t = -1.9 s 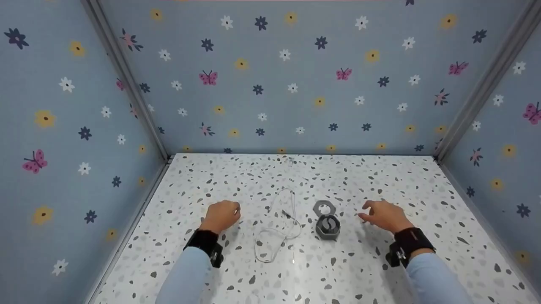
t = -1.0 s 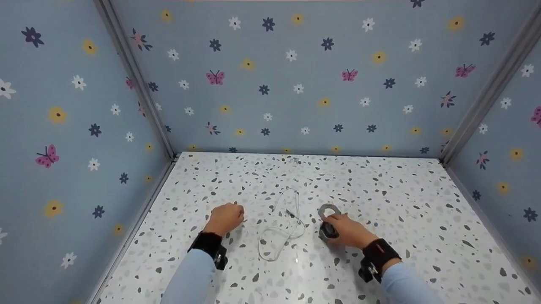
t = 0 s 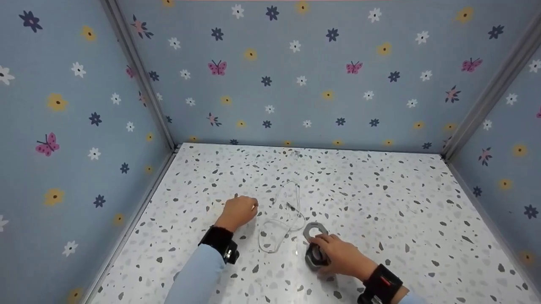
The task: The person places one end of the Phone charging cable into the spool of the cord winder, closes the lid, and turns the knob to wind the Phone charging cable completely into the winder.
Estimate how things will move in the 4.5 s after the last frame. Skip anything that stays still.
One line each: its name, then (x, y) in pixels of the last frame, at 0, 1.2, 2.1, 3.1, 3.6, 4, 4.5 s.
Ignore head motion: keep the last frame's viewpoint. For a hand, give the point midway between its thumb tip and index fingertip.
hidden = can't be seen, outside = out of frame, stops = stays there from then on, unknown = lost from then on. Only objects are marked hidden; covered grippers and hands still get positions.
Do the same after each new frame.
white phone charging cable: (284, 220) (284, 220) (291, 213) (300, 213) (319, 195) (328, 193) (327, 200)
left hand: (251, 204) (315, 247) (284, 216) (299, 201) (273, 199) (232, 186) (207, 191)
right hand: (308, 251) (318, 252) (316, 251) (305, 209) (368, 183) (417, 192) (434, 201)

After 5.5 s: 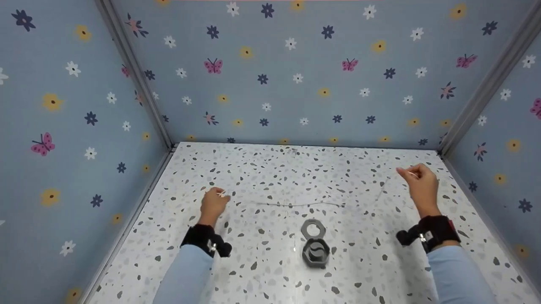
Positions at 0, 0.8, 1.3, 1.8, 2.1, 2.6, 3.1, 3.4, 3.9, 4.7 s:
white phone charging cable: (313, 203) (297, 212) (286, 232) (289, 240) (292, 241) (298, 250) (298, 251) (309, 250) (315, 249) (315, 249)
left hand: (221, 189) (291, 210) (295, 230) (297, 240) (298, 242) (292, 248) (295, 244) (310, 244) stops
right hand: (393, 167) (358, 205) unknown

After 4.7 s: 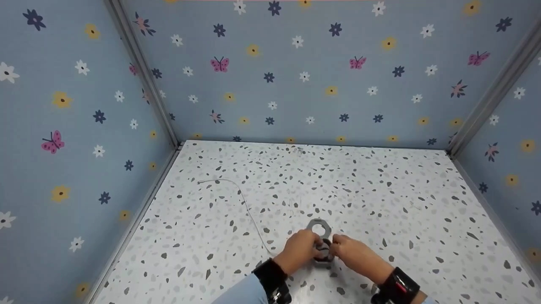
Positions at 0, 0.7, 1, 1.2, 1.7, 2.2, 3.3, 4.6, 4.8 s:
gray octagonal cord winder: (323, 252) (323, 253) (324, 251) (322, 250) (322, 250) (323, 251) (323, 253) (339, 154) (336, 147)
white phone charging cable: (321, 249) (323, 250) (319, 250) (312, 251) (312, 251) (312, 251) (265, 243) (335, 196) (332, 195)
left hand: (317, 248) (317, 247) (314, 224) (307, 216) (314, 213) (315, 227) (320, 251) (340, 149) (334, 141)
right hand: (327, 249) (333, 247) (327, 247) (320, 248) (319, 248) (330, 256) (331, 251) (310, 219) (310, 224)

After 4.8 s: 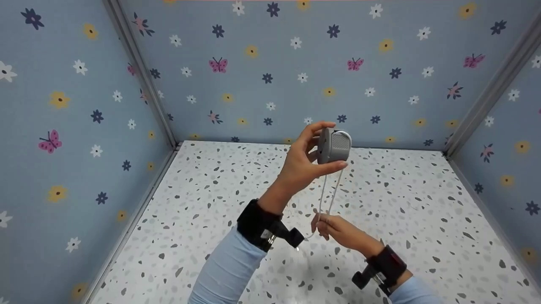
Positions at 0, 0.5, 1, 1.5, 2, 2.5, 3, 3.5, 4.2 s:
gray octagonal cord winder: (334, 147) (331, 135) (328, 130) (332, 125) (329, 125) (333, 128) (337, 133) (336, 131) (328, 131)
white phone charging cable: (330, 194) (329, 186) (330, 179) (328, 176) (332, 179) (331, 180) (329, 181) (331, 179) (332, 176)
left hand: (332, 141) (328, 130) (324, 122) (325, 117) (323, 117) (327, 119) (329, 124) (328, 123) (321, 122)
right hand: (308, 224) (308, 234) (310, 230) (306, 229) (306, 227) (301, 232) (302, 235) (309, 231) (318, 213)

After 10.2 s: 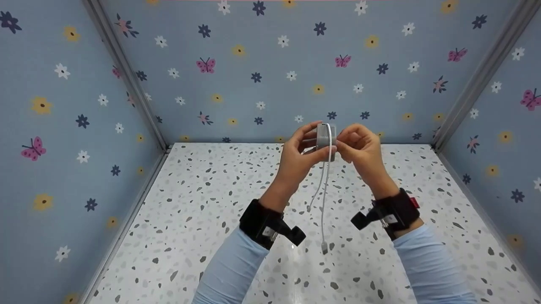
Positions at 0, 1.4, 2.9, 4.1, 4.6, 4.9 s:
white phone charging cable: (325, 182) (324, 178) (322, 176) hidden (316, 175) (309, 173)

